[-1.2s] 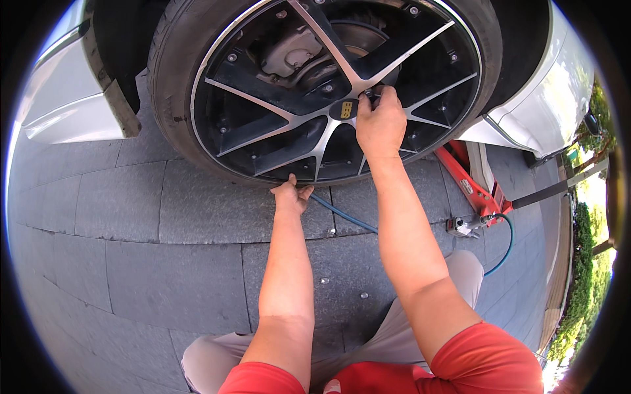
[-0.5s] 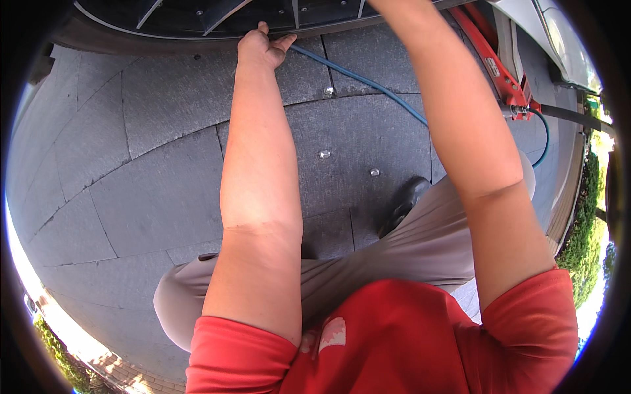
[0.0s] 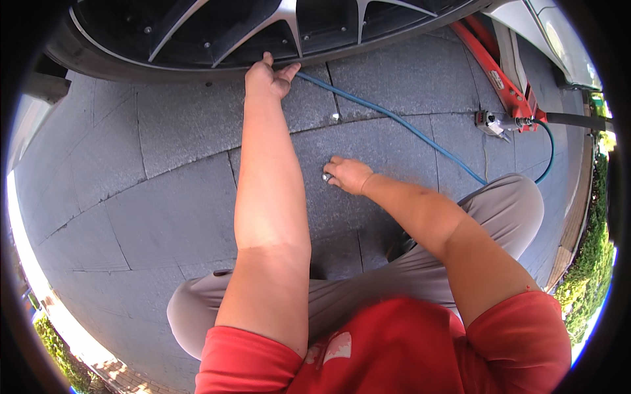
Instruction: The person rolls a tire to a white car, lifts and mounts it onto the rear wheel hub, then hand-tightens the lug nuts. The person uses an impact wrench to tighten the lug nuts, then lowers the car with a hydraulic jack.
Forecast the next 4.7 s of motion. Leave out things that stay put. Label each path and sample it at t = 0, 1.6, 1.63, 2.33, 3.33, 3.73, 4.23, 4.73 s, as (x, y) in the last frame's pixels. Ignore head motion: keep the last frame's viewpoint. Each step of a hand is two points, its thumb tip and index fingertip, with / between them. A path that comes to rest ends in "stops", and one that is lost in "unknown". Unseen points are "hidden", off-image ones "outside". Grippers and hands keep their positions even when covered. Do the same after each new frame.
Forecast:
chrome lug nut: (326, 177) hidden hidden outside outside outside outside hidden
right hand: (331, 182)/(332, 173) outside outside outside outside outside outside outside

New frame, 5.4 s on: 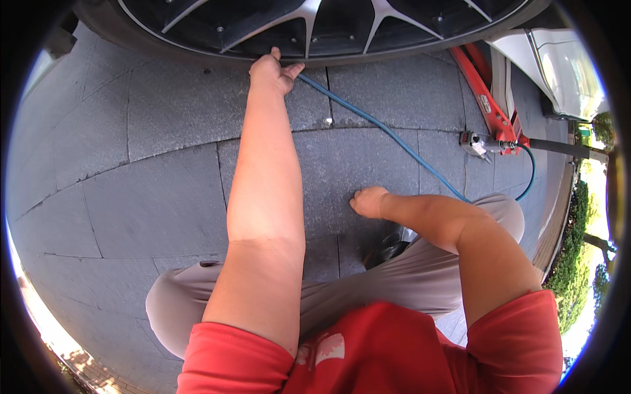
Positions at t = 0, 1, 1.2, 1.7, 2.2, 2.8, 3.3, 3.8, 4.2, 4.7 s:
chrome lug nut: (353, 200) outside outside outside outside stops
right hand: (360, 209)/(359, 205) outside outside outside outside outside outside outside outside outside

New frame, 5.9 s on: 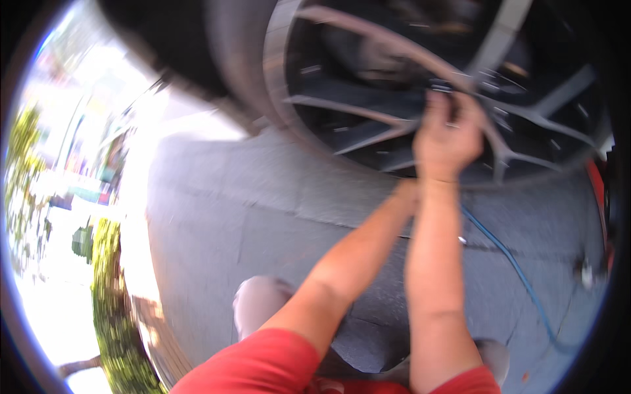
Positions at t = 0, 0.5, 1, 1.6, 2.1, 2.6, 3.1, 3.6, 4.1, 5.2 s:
chrome lug nut: (462, 240) hidden hidden (458, 236) (463, 180) (434, 116) (438, 113) hidden hidden (434, 122)
left hand: (431, 169)/(436, 177) (444, 166)/(447, 176) (445, 168)/(449, 179) (431, 168)/(437, 176) (429, 168)/(436, 180) (433, 168)/(442, 171) (437, 169)/(440, 175) (453, 172)/(459, 180) (451, 175)/(455, 179) (434, 173)/(442, 179)

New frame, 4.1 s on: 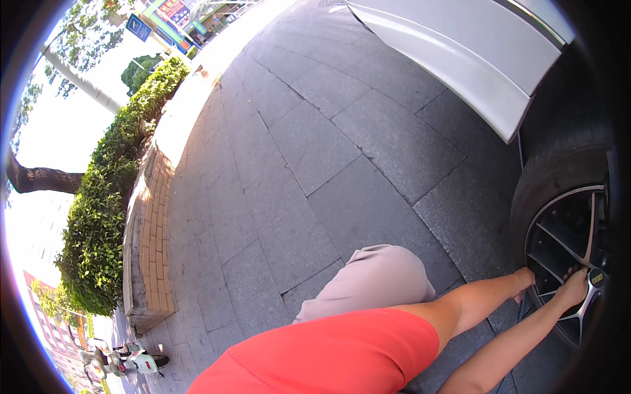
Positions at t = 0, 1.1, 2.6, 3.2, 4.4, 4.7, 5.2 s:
chrome lug nut: hidden (581, 258) (583, 248) (583, 245) hidden hidden hidden
left hand: (533, 281)/(529, 285) (530, 272)/(528, 280) (523, 265)/(524, 266) (524, 262)/(519, 271) (533, 278)/(529, 282) (532, 280)/(529, 280) (524, 288)/(520, 286)
right hand: (588, 265)/(577, 267) (587, 259)/(581, 257) (583, 249)/(581, 246) (583, 247)/(582, 244) (588, 250)/(586, 248) (590, 255)/(587, 253) (588, 259)/(586, 257)

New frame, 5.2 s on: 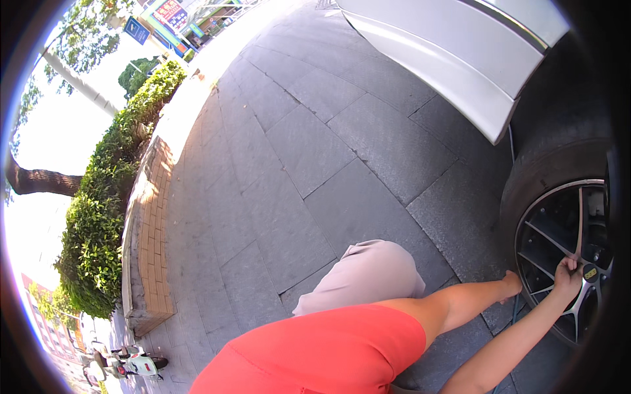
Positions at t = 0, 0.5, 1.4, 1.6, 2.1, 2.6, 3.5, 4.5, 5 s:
left hand: (517, 288)/(513, 287) (462, 321)/(468, 307) (161, 127)/(163, 140) (182, 86)/(181, 99) (219, 33)/(218, 39) (238, 16)/(238, 21) (239, 14)/(239, 17) (230, 21)/(230, 23) (220, 29)/(220, 30)
right hand: (582, 259)/(579, 257) (561, 284)/(555, 280) (244, 48)/(242, 48) (263, 25)/(261, 25) (292, 15)/(295, 16) outside outside (246, 8)/(247, 9) (234, 16)/(235, 17)

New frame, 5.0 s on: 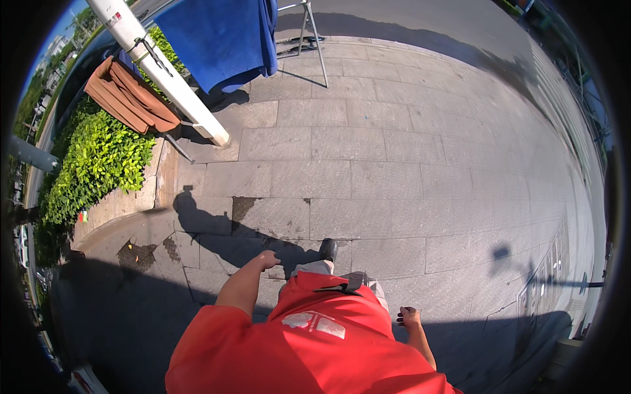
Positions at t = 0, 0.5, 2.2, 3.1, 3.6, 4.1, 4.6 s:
left hand: (281, 261)/(276, 257) (348, 157)/(341, 155) (376, 24)/(371, 28) (354, 16)/(350, 20) (381, 4)/(381, 9) (376, 2)/(375, 6) (391, 8)/(392, 12)
right hand: (404, 307)/(402, 309) (449, 215)/(447, 219) (414, 10)/(415, 12) unknown

